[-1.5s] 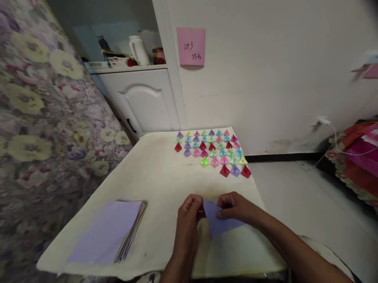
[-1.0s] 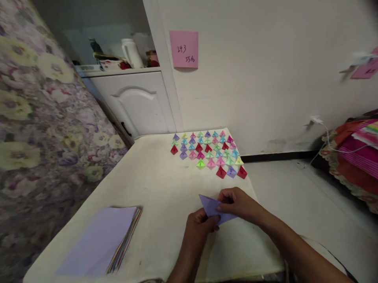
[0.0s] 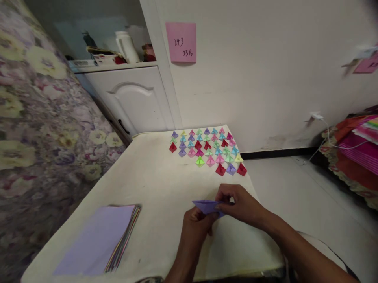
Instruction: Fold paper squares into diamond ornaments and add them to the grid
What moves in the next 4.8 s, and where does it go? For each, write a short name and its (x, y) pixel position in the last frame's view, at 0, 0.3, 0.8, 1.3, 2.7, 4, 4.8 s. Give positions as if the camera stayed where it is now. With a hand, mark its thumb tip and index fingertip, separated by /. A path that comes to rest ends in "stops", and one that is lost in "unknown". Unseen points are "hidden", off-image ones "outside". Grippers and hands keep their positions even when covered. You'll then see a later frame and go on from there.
purple folded paper: (208, 207) (207, 206) (206, 202) (204, 202) (208, 206) (211, 214) (207, 210)
left hand: (218, 214)/(217, 216) (218, 211)/(218, 209) (210, 207)/(209, 201) (209, 205)/(208, 199) (212, 208)/(211, 213) (212, 210)/(215, 217) (202, 213)/(205, 215)
right hand: (220, 207)/(219, 208) (219, 207)/(219, 208) (220, 202)/(216, 195) (218, 201)/(215, 199) (214, 205)/(214, 205) (223, 211)/(212, 214) (226, 214)/(208, 213)

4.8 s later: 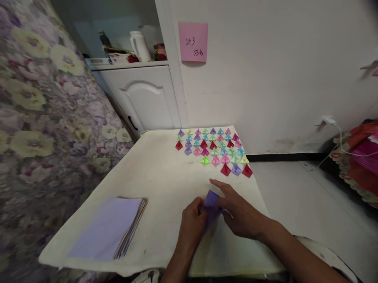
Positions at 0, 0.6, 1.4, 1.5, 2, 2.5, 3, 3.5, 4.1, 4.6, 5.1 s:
purple folded paper: (212, 207) (211, 200) (212, 196) (212, 196) (210, 198) (209, 197) (208, 197) (208, 197) (209, 196) (211, 199) (214, 201)
left hand: (207, 210)/(210, 212) (206, 202)/(205, 204) (214, 204)/(214, 204) (212, 202)/(213, 201) (212, 203)/(212, 201) (212, 202)/(213, 199) (213, 202)/(213, 198) (212, 202)/(213, 198) (213, 202)/(213, 195) (216, 204)/(217, 200) (212, 203)/(221, 203)
right hand: (231, 213)/(214, 210) (225, 215)/(217, 209) (220, 202)/(216, 177) (221, 202)/(215, 178) (219, 202)/(214, 182) (221, 200)/(216, 190) (220, 201)/(216, 199) (221, 200)/(216, 200) (221, 201)/(218, 196) (218, 201)/(211, 199) (219, 201)/(214, 200)

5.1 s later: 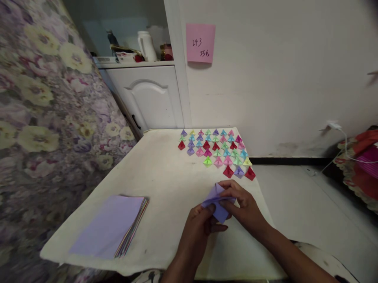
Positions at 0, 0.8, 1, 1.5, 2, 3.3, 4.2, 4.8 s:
purple folded paper: (218, 203) (218, 208) (219, 225) (221, 246) (224, 247) (224, 244) (224, 241) (226, 246)
left hand: (216, 205)/(224, 205) (221, 214)/(222, 212) (219, 228)/(218, 228) (210, 253)/(212, 232) (214, 246)/(220, 244) (217, 272)/(227, 254) (223, 279)/(226, 253) (222, 262)/(227, 263)
right hand: (223, 203)/(217, 201) (221, 210)/(217, 205) (224, 225)/(217, 218) (229, 249)/(220, 242) (235, 246)/(230, 242) (246, 255)/(231, 254) (233, 277)/(218, 261) (243, 248)/(235, 234)

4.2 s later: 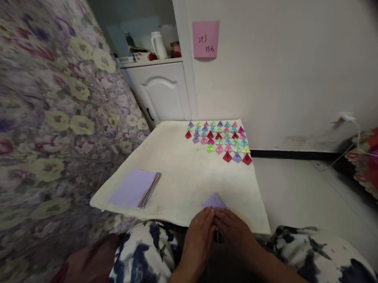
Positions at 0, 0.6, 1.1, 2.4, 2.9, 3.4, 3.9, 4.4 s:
purple folded paper: (215, 204) (216, 206) (214, 205) (215, 198) (216, 202) (215, 203) (207, 199) (209, 204)
left hand: (212, 227)/(216, 211) (212, 216)/(215, 217) (211, 215)/(206, 203) (215, 199)/(217, 196) (216, 200)/(216, 199) (215, 202)/(213, 197) (210, 197)/(207, 201) (207, 195)/(206, 205)
right hand: (220, 228)/(209, 216) (230, 209)/(225, 199) (223, 211)/(221, 198) (216, 190)/(215, 195) (215, 194)/(216, 198) (212, 196)/(209, 195) (210, 204)/(212, 203) (214, 202)/(214, 204)

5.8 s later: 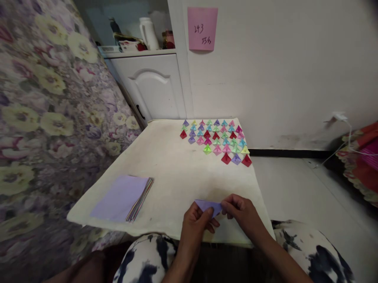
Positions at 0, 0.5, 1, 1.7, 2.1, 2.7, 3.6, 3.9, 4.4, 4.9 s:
purple folded paper: (209, 208) (209, 208) (210, 208) (209, 208) (210, 209) (210, 208) (215, 209) (217, 206) (217, 212) (217, 218)
left hand: (214, 207)/(212, 208) (214, 208)/(211, 207) (216, 210)/(213, 208) (215, 211)/(213, 211) (215, 211)/(213, 212) (216, 212)/(213, 213) (217, 213)/(217, 210) (218, 220)/(218, 202) (213, 215)/(219, 210) (214, 220)/(215, 221)
right hand: (222, 202)/(223, 209) (222, 204)/(225, 215) (222, 208)/(219, 206) (221, 209)/(216, 208) (222, 209)/(219, 210) (222, 212)/(220, 210) (217, 212)/(213, 210) (223, 215)/(220, 215) (223, 220)/(219, 222) (224, 221)/(225, 224)

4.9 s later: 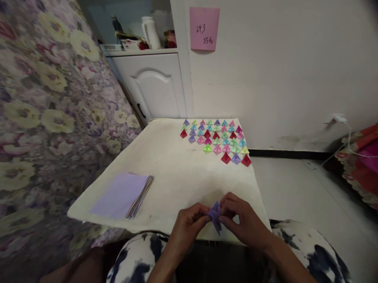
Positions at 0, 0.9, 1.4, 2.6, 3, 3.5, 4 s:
purple folded paper: (216, 216) (213, 233) (215, 228) (211, 215) (214, 216) (214, 211) (216, 212)
left hand: (212, 218)/(213, 219) (210, 223)/(215, 225) (210, 222)/(211, 221) (213, 212)/(207, 216) (216, 212)/(212, 216) (220, 217)/(220, 219) (219, 217)/(221, 220)
right hand: (223, 219)/(224, 222) (222, 236)/(215, 245) (218, 230)/(218, 233) (214, 213)/(212, 210) (215, 208)/(215, 210) (216, 205)/(217, 208) (216, 200)/(219, 208)

